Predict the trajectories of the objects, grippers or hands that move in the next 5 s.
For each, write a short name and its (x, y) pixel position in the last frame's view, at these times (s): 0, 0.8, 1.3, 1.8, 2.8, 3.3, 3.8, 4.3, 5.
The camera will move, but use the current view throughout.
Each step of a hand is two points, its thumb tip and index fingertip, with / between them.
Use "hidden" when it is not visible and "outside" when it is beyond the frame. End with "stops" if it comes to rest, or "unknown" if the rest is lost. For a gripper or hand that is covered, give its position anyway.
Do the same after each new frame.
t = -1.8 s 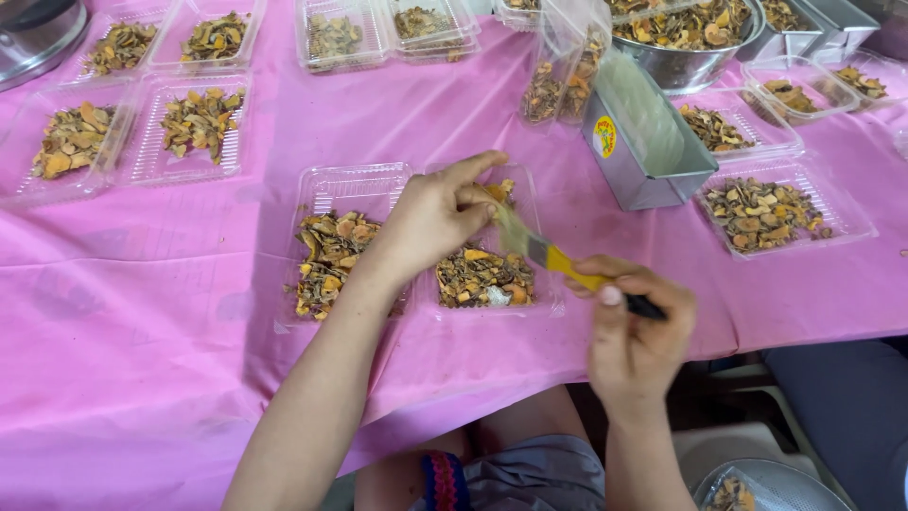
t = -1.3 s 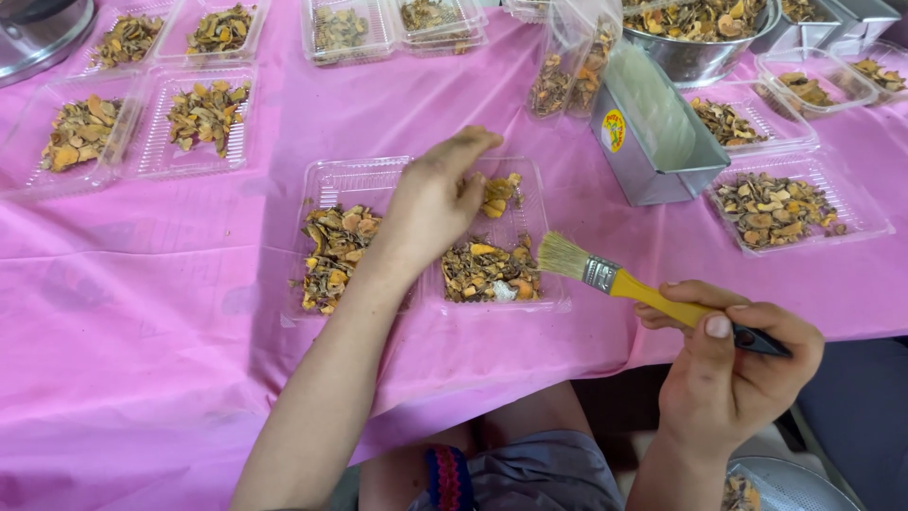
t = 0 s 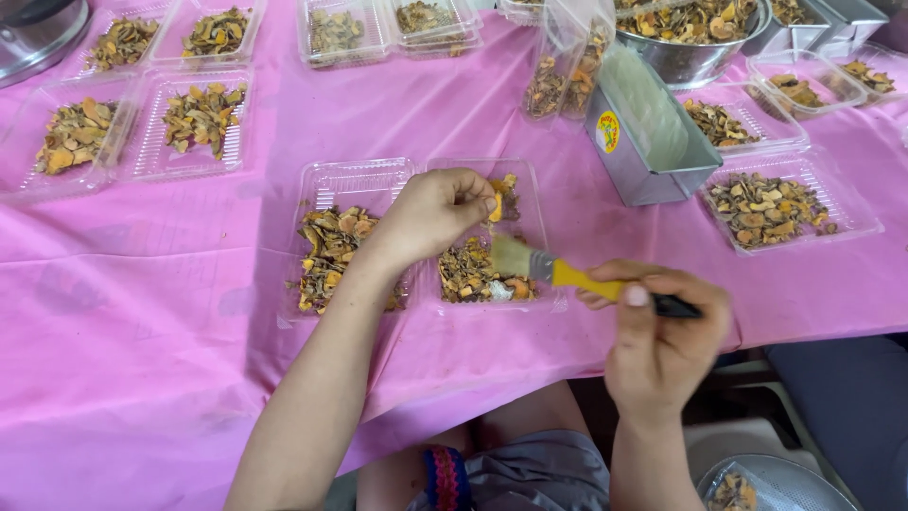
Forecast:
yellow-handled paintbrush: (585, 280) (619, 259) (598, 278) (640, 290) (587, 275) (652, 279) (655, 295) (662, 293) (632, 295)
left hand: (489, 206)/(494, 214) (495, 208)/(497, 215) (502, 208)/(510, 211) (464, 200)/(472, 211) (501, 201)/(510, 195) (472, 233)/(478, 239) (476, 206)/(476, 191) (480, 247)/(485, 256) (513, 216)/(520, 214)
right hand: (629, 290)/(653, 280) (680, 307)/(715, 302) (651, 290)/(673, 286) (713, 302)/(740, 299) (642, 298)/(658, 289) (721, 296)/(752, 295) (727, 311)/(755, 309) (735, 309)/(765, 310) (694, 338)/(732, 334)

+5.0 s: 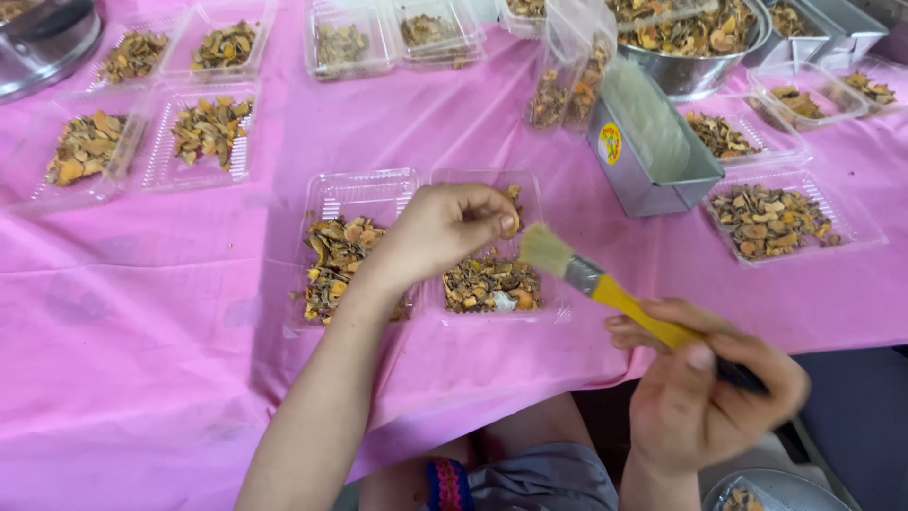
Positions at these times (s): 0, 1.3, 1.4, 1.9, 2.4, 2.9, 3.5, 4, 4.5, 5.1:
yellow-handled paintbrush: (631, 305) (649, 319) (641, 314) (607, 291) (592, 285) (577, 285) (658, 334) (660, 333) (643, 323) (596, 304)
left hand: (514, 225)/(520, 224) (482, 240)/(494, 249) (478, 231)/(510, 207) (499, 213)/(505, 159) (497, 207)/(497, 149) (497, 214)/(504, 151) (470, 197)/(504, 161) (491, 277)/(496, 265) (491, 235)/(502, 243) (505, 210)/(518, 203)
right hand: (693, 349)/(730, 345) (716, 344)/(744, 340) (708, 337)/(736, 337) (665, 354)/(699, 351) (638, 313)/(638, 301) (616, 317)/(604, 318) (729, 355)/(759, 357) (729, 351)/(758, 350) (708, 341)/(737, 340) (649, 321)/(669, 313)

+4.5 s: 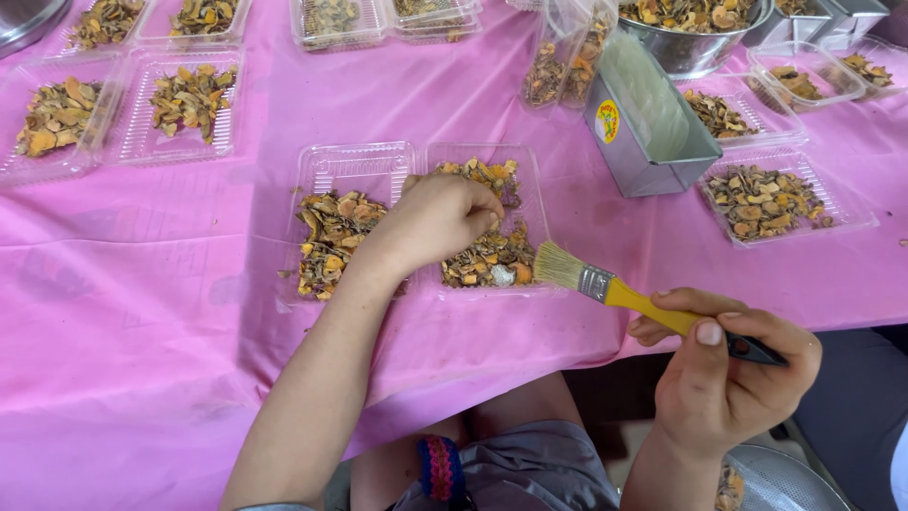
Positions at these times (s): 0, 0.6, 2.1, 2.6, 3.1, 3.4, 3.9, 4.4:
yellow-handled paintbrush: (643, 304) (596, 284) (650, 270) (614, 282) (626, 281) (664, 267) (613, 263) (612, 273)
left hand: (488, 214)/(498, 223) (503, 188)/(516, 182) (503, 251)/(478, 240) (488, 257)/(471, 259) (471, 230)/(476, 244) (508, 203)/(523, 189) (497, 192)/(518, 174) (512, 204)/(529, 193)
right hand: (708, 321)/(737, 321) (650, 302)/(669, 293) (710, 290)/(734, 282) (662, 296)/(685, 293) (688, 306)/(717, 300) (751, 317)/(782, 312) (675, 301)/(702, 294) (667, 309)/(695, 304)

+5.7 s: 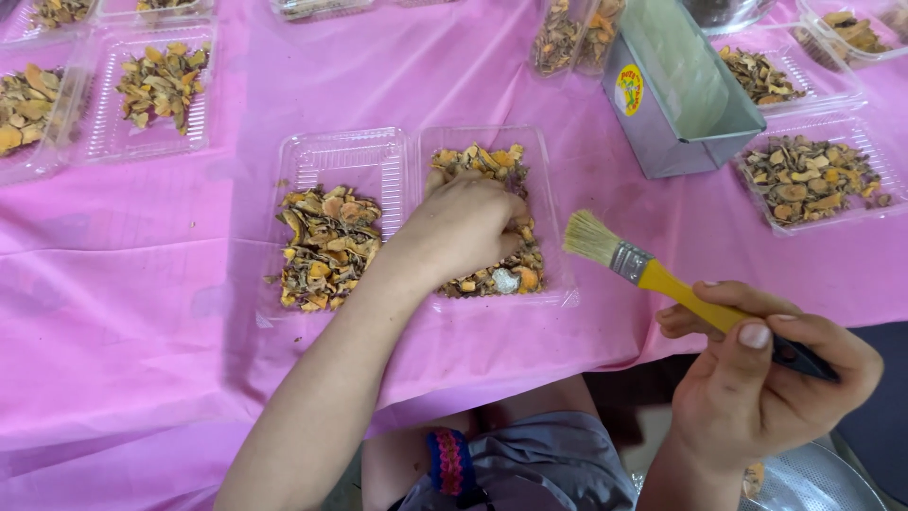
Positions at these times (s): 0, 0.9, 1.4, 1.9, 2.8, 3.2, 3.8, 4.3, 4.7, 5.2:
yellow-handled paintbrush: (681, 292) (680, 312) (688, 285) (646, 284) (651, 282) (664, 303) (633, 282) (713, 309) (717, 315) (714, 318)
round orange dried root slice: hidden hidden (521, 207) (528, 185) (555, 183) (528, 190) (521, 193) hidden hidden hidden
left hand: (511, 244)/(505, 241) (501, 230)/(494, 229) (509, 211)/(493, 227) (515, 194)/(498, 205) (540, 196)/(560, 172) (514, 194)/(537, 181) (511, 189)/(531, 181) (485, 207)/(493, 205) (482, 176)/(501, 139) (477, 262)/(478, 245)
right hand: (758, 324)/(794, 326) (756, 343)/(786, 338) (768, 353)/(806, 341) (700, 345)/(745, 332) (727, 333)/(756, 327) (750, 358)/(785, 351) (685, 309)/(704, 304) (811, 357)/(850, 353) (810, 355)/(848, 350) (807, 357)/(841, 353)

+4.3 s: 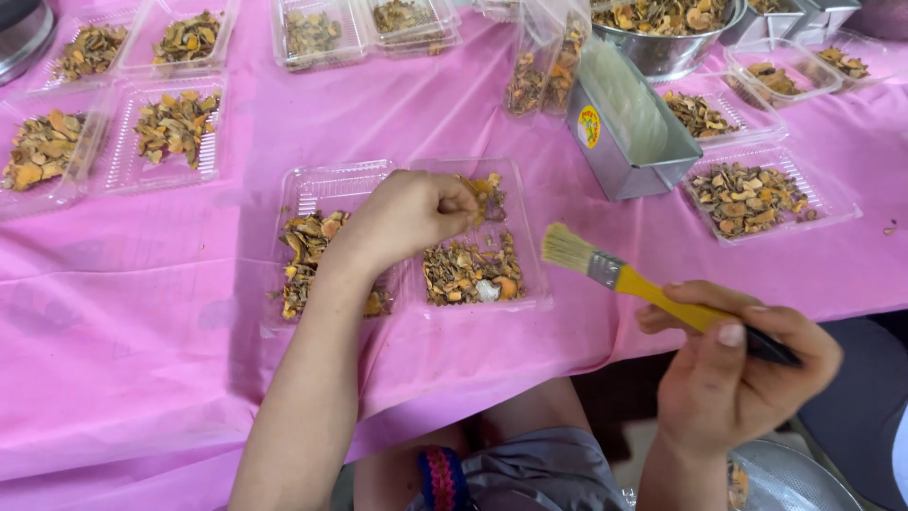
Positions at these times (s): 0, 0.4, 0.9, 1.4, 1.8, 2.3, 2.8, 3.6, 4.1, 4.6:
yellow-handled paintbrush: (655, 294) (663, 303) (661, 305) (660, 306) (690, 289) (658, 270) (629, 273) (597, 269) (650, 251) (594, 257)
tan dried root slice: hidden hidden hidden hidden (516, 205) (497, 176) (487, 174) (482, 197) (487, 197) (494, 196)
left hand: (465, 223)/(473, 221) (462, 196)/(478, 164) (460, 274)/(461, 259) (477, 251)/(467, 245) (507, 213)/(523, 201) (485, 176)/(505, 173) (479, 179)/(493, 168) (475, 214)/(494, 186) (472, 206)/(501, 181) (497, 215)/(527, 180)
right hand: (732, 326)/(762, 321) (736, 329)/(766, 323) (735, 331)/(762, 326) (733, 332)/(761, 324) (792, 351)/(820, 342) (772, 368)/(799, 360) (703, 337)/(743, 328) (656, 302)/(666, 283) (742, 297)/(764, 287) (671, 306)/(694, 294)

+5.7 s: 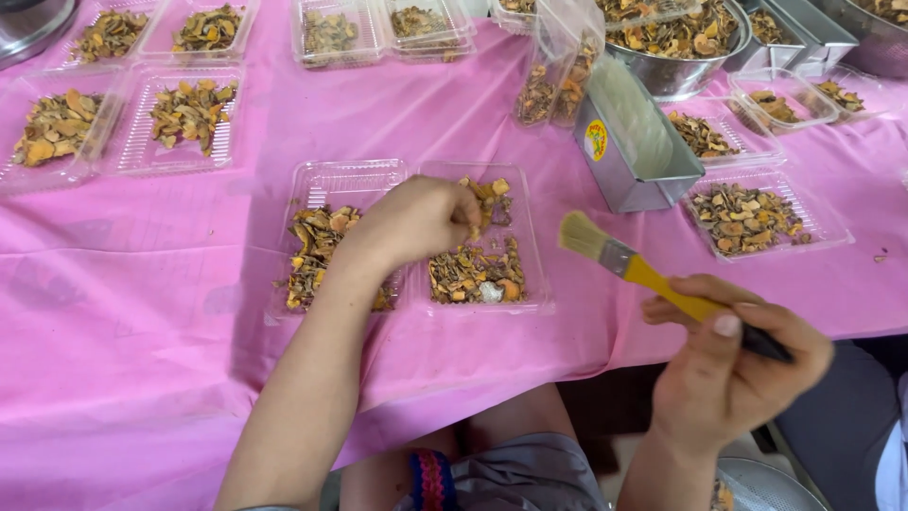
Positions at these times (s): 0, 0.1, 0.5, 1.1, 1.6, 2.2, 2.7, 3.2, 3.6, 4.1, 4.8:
yellow-handled paintbrush: (661, 285) (683, 296) (682, 311) (643, 309) (635, 308) (567, 287) (601, 296) (627, 304) (640, 323) (620, 322) (621, 281)
small orange dried root slice: hidden hidden hidden hidden hidden hidden hidden (472, 268) (472, 268) (483, 249) (499, 219)
left hand: (457, 233)/(477, 232) (454, 235)/(468, 231) (469, 192)/(462, 192) (448, 241)/(474, 241) (467, 268)/(474, 263) (477, 226)/(463, 233) (499, 207)/(512, 210) (488, 213)/(477, 230) (465, 179)/(462, 176) (468, 273)/(474, 263) (490, 218)/(505, 213)
right hand: (726, 316)/(750, 308) (757, 328)/(781, 329) (757, 339)/(782, 335) (706, 331)/(727, 325) (699, 329)/(719, 322) (613, 326)/(628, 312) (651, 308)/(660, 299) (695, 326)/(717, 317) (715, 339)/(735, 334) (685, 334)/(705, 327) (695, 344)/(724, 338)

